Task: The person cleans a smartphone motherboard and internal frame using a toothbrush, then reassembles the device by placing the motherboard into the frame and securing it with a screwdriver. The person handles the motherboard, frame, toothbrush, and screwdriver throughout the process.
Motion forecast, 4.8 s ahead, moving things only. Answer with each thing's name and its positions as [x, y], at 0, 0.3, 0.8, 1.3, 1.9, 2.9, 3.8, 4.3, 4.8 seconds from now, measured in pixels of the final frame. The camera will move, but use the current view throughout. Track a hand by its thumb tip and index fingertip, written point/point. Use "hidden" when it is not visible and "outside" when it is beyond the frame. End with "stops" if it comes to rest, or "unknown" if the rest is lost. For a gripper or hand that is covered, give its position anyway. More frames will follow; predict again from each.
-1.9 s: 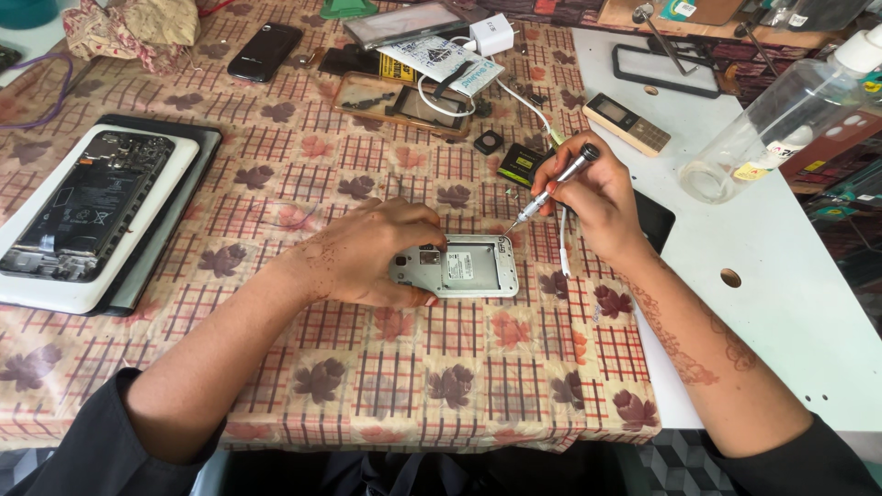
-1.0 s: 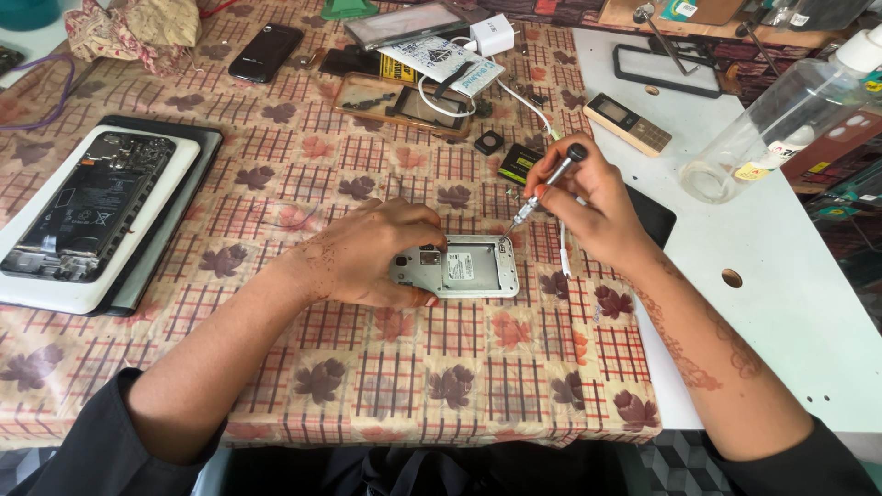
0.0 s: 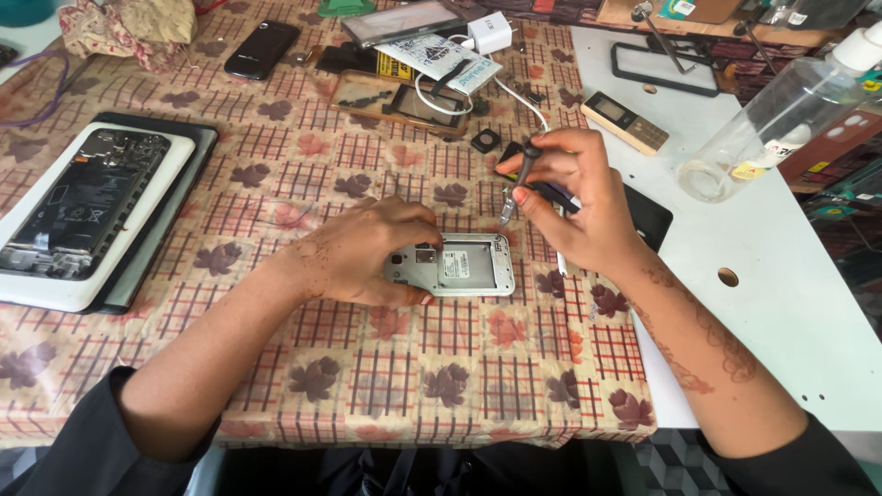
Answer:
white smartphone with open back: [449, 265] [451, 266] [445, 270] [441, 287] [448, 357] [439, 247] [439, 247] [454, 225] [462, 221]
silver precision screwdriver: [517, 187] [516, 194] [510, 207] [522, 222] [525, 288] [531, 216] [525, 180] [519, 191] [536, 175]
left hand: [418, 303]/[435, 243] [416, 303]/[436, 243] [418, 309]/[438, 248] [429, 332]/[451, 262] [454, 408]/[452, 348] [394, 204]/[402, 192] [359, 199]/[366, 194] [466, 251]/[467, 244] [453, 255]/[458, 223]
right hand: [518, 196]/[542, 148] [507, 207]/[531, 152] [503, 225]/[519, 176] [513, 239]/[542, 183] [530, 309]/[546, 259] [529, 231]/[557, 181] [518, 197]/[552, 144] [515, 195]/[543, 154] [521, 192]/[570, 139]

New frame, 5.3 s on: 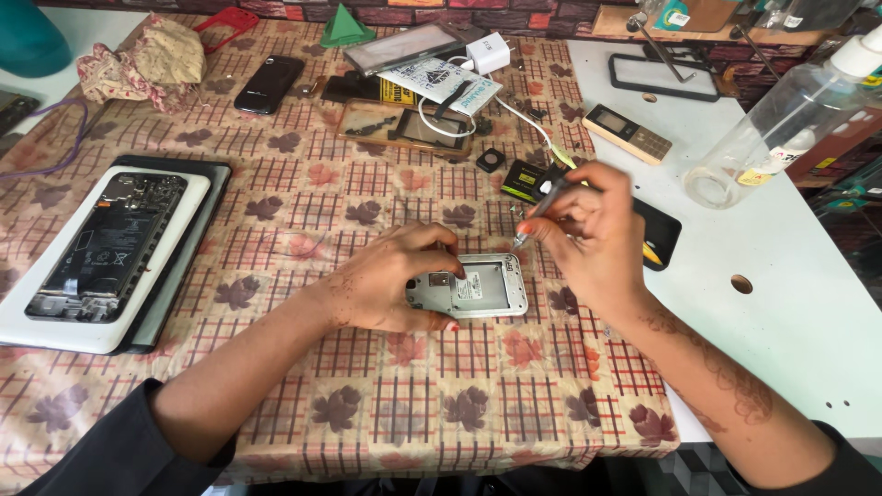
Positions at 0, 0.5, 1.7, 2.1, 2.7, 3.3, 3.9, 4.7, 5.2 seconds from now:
white smartphone with open back: [462, 287] [465, 282] [450, 268] [455, 268] stops
silver precision screwdriver: [539, 215] [517, 232] [539, 228] [539, 227] [541, 224] [542, 224] [542, 224] [548, 226] [536, 232]
left hand: [440, 330]/[455, 275] [444, 330]/[455, 277] [423, 309]/[433, 267] [424, 310]/[434, 266] [428, 310]/[438, 263] [429, 311]/[439, 264] [437, 314]/[458, 262] [467, 344]/[494, 284] [464, 345]/[491, 286]
right hand: [531, 216]/[574, 174] [512, 232]/[554, 188] [541, 225]/[568, 179] [540, 225]/[567, 181] [538, 224]/[566, 180] [541, 222]/[569, 180] [538, 224]/[567, 181] [545, 224]/[581, 180] [534, 236]/[561, 189]

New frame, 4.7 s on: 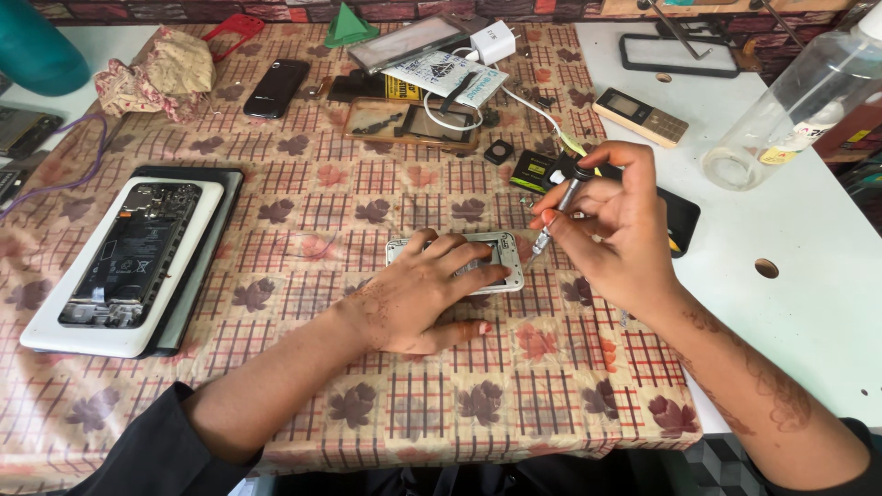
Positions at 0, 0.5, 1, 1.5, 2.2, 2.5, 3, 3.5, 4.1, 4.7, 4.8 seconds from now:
silver precision screwdriver: [555, 214] [544, 220] [531, 232] [541, 234] [524, 237] [521, 246] [528, 233] [528, 241] [532, 236] stops
left hand: [479, 336]/[504, 276] [476, 338]/[501, 278] [474, 337]/[501, 279] [476, 333]/[499, 278] [451, 273]/[443, 209] [449, 307]/[458, 229] [443, 309]/[466, 219] [444, 308]/[464, 223] [442, 309]/[463, 229] stops
right hand: [553, 212]/[587, 165] [542, 225]/[567, 176] [518, 254]/[541, 201] [526, 249]/[566, 206] [514, 263]/[534, 210] [521, 270]/[536, 220] [529, 252]/[548, 195] [521, 257]/[539, 207] [529, 249]/[552, 195] [536, 244]/[561, 200] [536, 244]/[563, 196]

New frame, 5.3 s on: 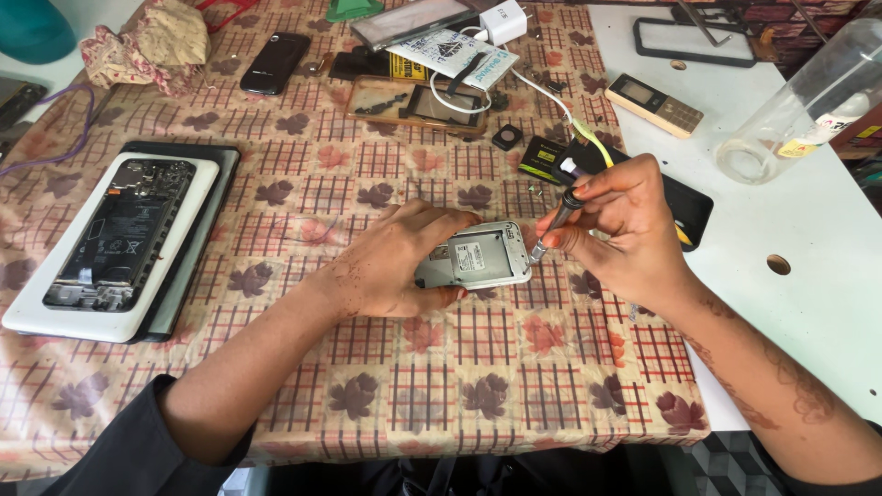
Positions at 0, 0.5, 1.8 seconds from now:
white smartphone with open back: [467, 258] [469, 258] [431, 307]
silver precision screwdriver: [553, 229] [554, 214] [524, 252]
left hand: [449, 297]/[471, 217] [453, 300]/[469, 220] [430, 259]/[440, 204]
right hand: [556, 232]/[593, 191] [555, 214]/[591, 167] [520, 259]/[526, 204]

